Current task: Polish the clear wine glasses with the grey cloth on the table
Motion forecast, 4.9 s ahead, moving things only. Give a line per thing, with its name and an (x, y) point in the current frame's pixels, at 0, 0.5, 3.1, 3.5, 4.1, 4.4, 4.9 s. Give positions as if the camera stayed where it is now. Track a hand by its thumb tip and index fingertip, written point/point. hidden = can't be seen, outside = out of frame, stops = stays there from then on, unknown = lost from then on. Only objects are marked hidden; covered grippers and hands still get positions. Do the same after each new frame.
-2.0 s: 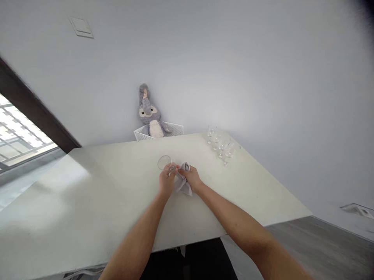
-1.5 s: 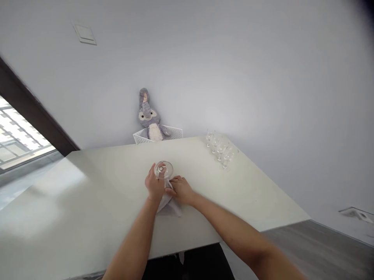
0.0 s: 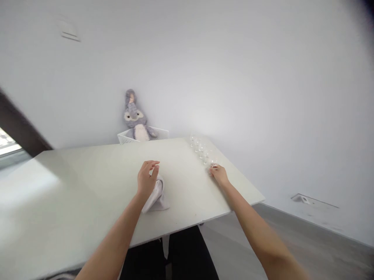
grey cloth: (157, 197) (154, 196) (100, 162) (98, 199) (197, 192) stops
clear wine glass: (212, 163) (209, 164) (209, 164) (209, 164) (209, 164) (213, 165) (178, 174)
left hand: (156, 167)/(159, 164) (150, 209)/(154, 200) unknown
right hand: (212, 169)/(211, 167) (171, 183)/(160, 179) (91, 180)/(96, 171) (102, 223)/(97, 210) (210, 178)/(209, 171) (210, 166)/(213, 162) (181, 176)/(177, 173)

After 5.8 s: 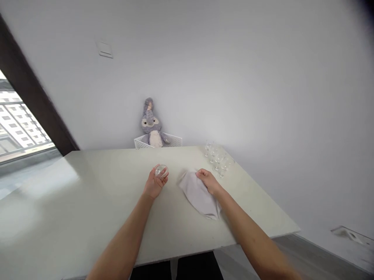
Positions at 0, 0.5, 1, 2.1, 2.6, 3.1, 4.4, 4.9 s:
grey cloth: (198, 194) (165, 167) (173, 180) (177, 185) (178, 186) (183, 179) hidden hidden
clear wine glass: (161, 172) (158, 173) (168, 171) (177, 173) (176, 173) (179, 165) hidden hidden
left hand: (155, 168)/(159, 166) (158, 170)/(158, 165) (169, 174)/(168, 165) unknown
right hand: (196, 174)/(197, 178) (175, 170)/(172, 168) (174, 177)/(172, 178) (176, 180)/(175, 181) (176, 180)/(175, 181) (181, 173)/(180, 174) unknown

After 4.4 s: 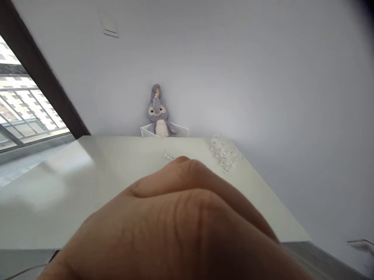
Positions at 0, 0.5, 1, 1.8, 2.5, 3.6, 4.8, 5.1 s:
grey cloth: hidden hidden (183, 170) (173, 181) (171, 179) (181, 166) (188, 172) (186, 173)
clear wine glass: hidden hidden (184, 152) (169, 163) (168, 166) (159, 161) (179, 162) (178, 166)

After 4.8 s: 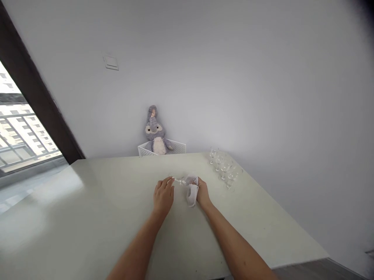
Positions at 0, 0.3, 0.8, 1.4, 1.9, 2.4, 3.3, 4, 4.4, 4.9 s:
grey cloth: (191, 191) (190, 192) (184, 214) (184, 215) (184, 215) (184, 215) (168, 214) (178, 208) (173, 203) (174, 202)
clear wine glass: (181, 181) (180, 185) (145, 177) (126, 178) stops
clear wine glass: hidden hidden hidden (229, 179) (225, 178) (176, 188) (165, 185) (168, 185) (165, 187) (168, 189)
left hand: (173, 186)/(175, 181) (172, 189)/(174, 188) (148, 181)/(149, 181) (133, 181)/(131, 182) (144, 186)/(142, 183) (167, 179)/(175, 178) (161, 181)/(161, 178) (167, 184)/(167, 180) (166, 183)/(169, 185) (168, 184)/(172, 187)
right hand: (191, 183)/(190, 185) (188, 183)/(188, 185) (185, 197)/(180, 183) (225, 196)/(220, 195) (222, 184)/(223, 181) (192, 182)/(186, 179) (176, 192)/(175, 186) (181, 188)/(181, 189) (170, 204)/(168, 196) (171, 200)/(172, 195)

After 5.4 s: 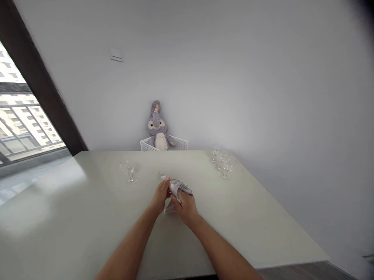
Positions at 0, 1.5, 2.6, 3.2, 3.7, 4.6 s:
grey cloth: (177, 194) (174, 191) hidden (180, 203) (178, 202) (186, 226)
clear wine glass: (169, 183) (162, 180) (171, 184) (166, 189) (149, 186) (125, 183)
left hand: (169, 179)/(174, 184) (167, 181)/(168, 182) (171, 183)/(172, 180) (165, 180)/(167, 183) unknown
right hand: (173, 195)/(173, 193) (178, 196)/(170, 185) unknown

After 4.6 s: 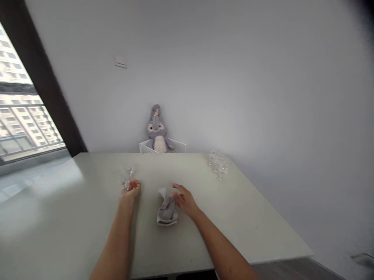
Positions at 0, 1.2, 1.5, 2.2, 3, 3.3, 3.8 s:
grey cloth: (167, 208) (167, 208) (167, 208) (181, 215) (175, 213) stops
clear wine glass: (222, 169) (176, 181) (166, 177) (161, 175) (133, 189) (117, 196) (116, 192)
left hand: (126, 191)/(129, 183) (170, 179)/(179, 179) (161, 175)/(167, 173) (155, 175)/(161, 173) (128, 190)/(133, 188) (107, 201)/(114, 195) (109, 194)/(118, 190)
right hand: (175, 191)/(175, 186) (176, 191)/(173, 188) (188, 181)/(188, 186) (191, 196)/(189, 192) (205, 184)/(202, 187) (220, 173)/(223, 169) (205, 170)/(206, 169)

